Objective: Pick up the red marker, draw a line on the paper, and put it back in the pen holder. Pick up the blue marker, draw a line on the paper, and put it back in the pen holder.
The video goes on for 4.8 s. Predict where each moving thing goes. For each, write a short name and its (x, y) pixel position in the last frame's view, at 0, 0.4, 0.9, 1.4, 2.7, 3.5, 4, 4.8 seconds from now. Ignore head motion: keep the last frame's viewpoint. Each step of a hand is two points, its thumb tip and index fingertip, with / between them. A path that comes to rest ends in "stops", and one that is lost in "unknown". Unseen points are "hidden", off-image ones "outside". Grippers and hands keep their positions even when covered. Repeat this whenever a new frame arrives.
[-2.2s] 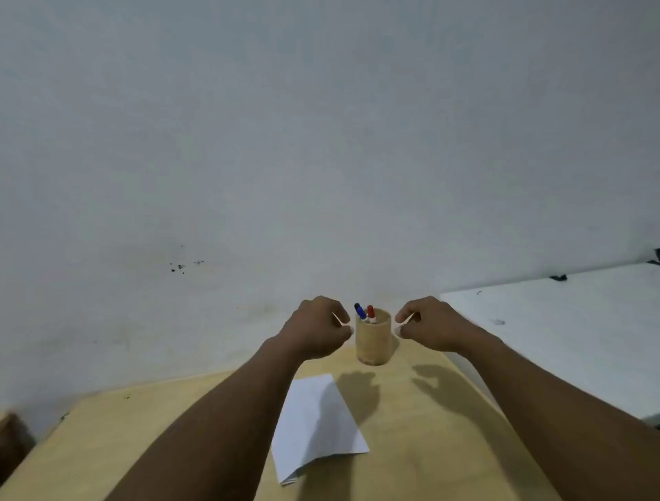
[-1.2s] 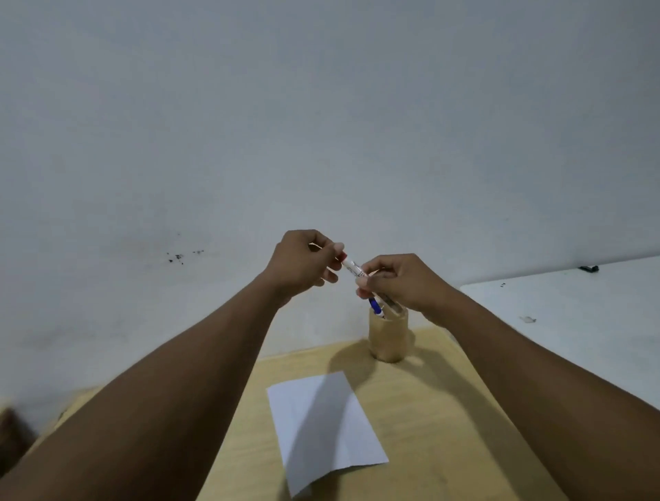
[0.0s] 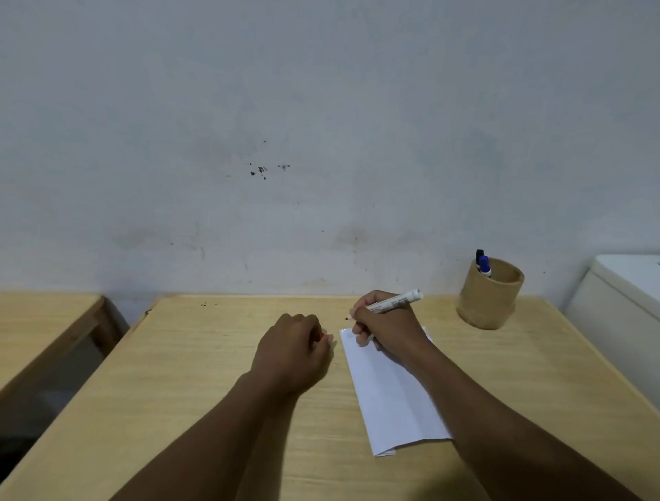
red marker: (386, 306) (377, 316) (375, 318) (404, 297) (467, 252) (497, 273) (508, 267) (500, 263)
blue marker: (486, 269) (486, 269) (486, 269) (486, 269) (486, 269) (482, 262) (499, 253) (387, 237)
left hand: (330, 335)/(319, 343) (331, 344)/(317, 344) (330, 343)/(318, 339) (332, 343)/(326, 332) (424, 228)/(430, 231) (487, 263)/(494, 251) (489, 226)/(491, 231) (331, 227)/(342, 241)
right hand: (356, 314)/(355, 319) (347, 323)/(351, 328) (344, 327)/(352, 333) (366, 293)/(375, 295) (468, 260)/(456, 275) (529, 276)/(519, 281) (526, 268)/(519, 262) (398, 206)/(390, 232)

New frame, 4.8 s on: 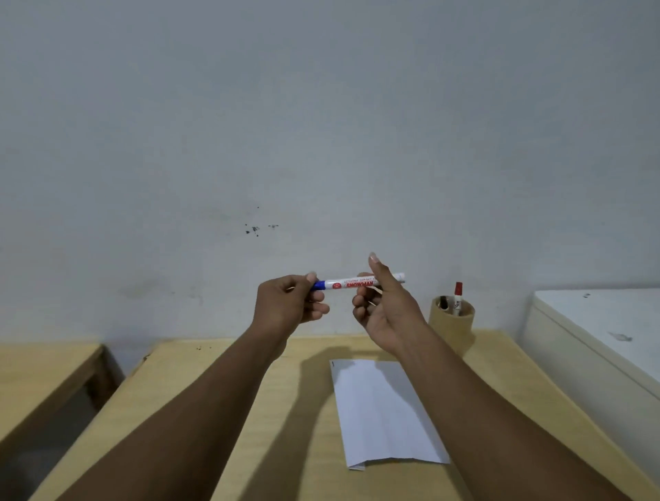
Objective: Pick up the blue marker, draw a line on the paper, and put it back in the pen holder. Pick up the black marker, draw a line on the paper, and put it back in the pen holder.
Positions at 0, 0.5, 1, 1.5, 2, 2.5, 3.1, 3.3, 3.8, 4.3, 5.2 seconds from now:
blue marker: (356, 282) (390, 299) (367, 340) (364, 351) (377, 343) (409, 307) (444, 306) (449, 306) (438, 287) (441, 289) (439, 300)
black marker: (443, 304) (443, 304) (443, 304) (443, 304) (443, 304) (443, 304) (443, 304) (443, 304) (443, 304) (441, 300) (439, 269)
left hand: (312, 275)/(321, 286) (277, 327)/(283, 344) (317, 374)/(309, 376) (318, 376)/(311, 375) (315, 375)/(310, 376) (333, 318)/(332, 322) (405, 299)/(407, 303) (414, 295)/(415, 302) (426, 267)/(424, 269) (443, 261)/(438, 272) (396, 262)/(404, 255)
right hand: (362, 257)/(358, 278) (377, 294)/(368, 303) (342, 346)/(346, 351) (338, 356)/(344, 362) (349, 345)/(352, 351) (395, 304)/(386, 310) (433, 297)/(429, 305) (438, 295)/(438, 303) (469, 293)/(465, 308) (445, 313)/(443, 303) (434, 242)/(438, 241)

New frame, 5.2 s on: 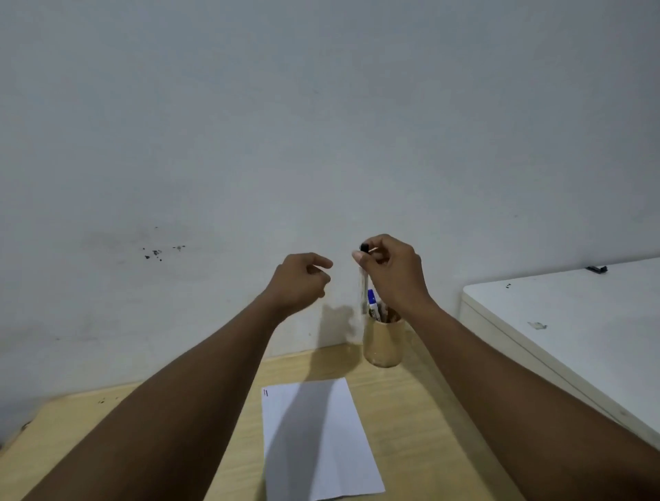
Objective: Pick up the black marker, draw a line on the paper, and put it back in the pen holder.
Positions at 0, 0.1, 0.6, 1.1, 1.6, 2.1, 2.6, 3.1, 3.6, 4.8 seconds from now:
black marker: (364, 279) (344, 303) (276, 374) (265, 345) (264, 325) (307, 309) (302, 365) (299, 370) (336, 327) (370, 297)
left hand: (321, 275)/(330, 266) (298, 262)/(312, 259) (240, 324)/(240, 331) (221, 314)/(228, 327) (221, 336)/(231, 337) (195, 367)/(197, 379) (233, 404)/(234, 409) (234, 404)/(234, 408) (234, 372)/(238, 373) (346, 282)/(342, 287)
right hand: (356, 251)/(362, 249) (331, 259)/(349, 249) (234, 355)/(270, 321) (245, 331)/(261, 332) (253, 308)/(256, 325) (297, 300)/(289, 311) (281, 373)/(281, 379) (277, 387)/(279, 392) (305, 323)/(309, 330) (394, 300)/(406, 296)

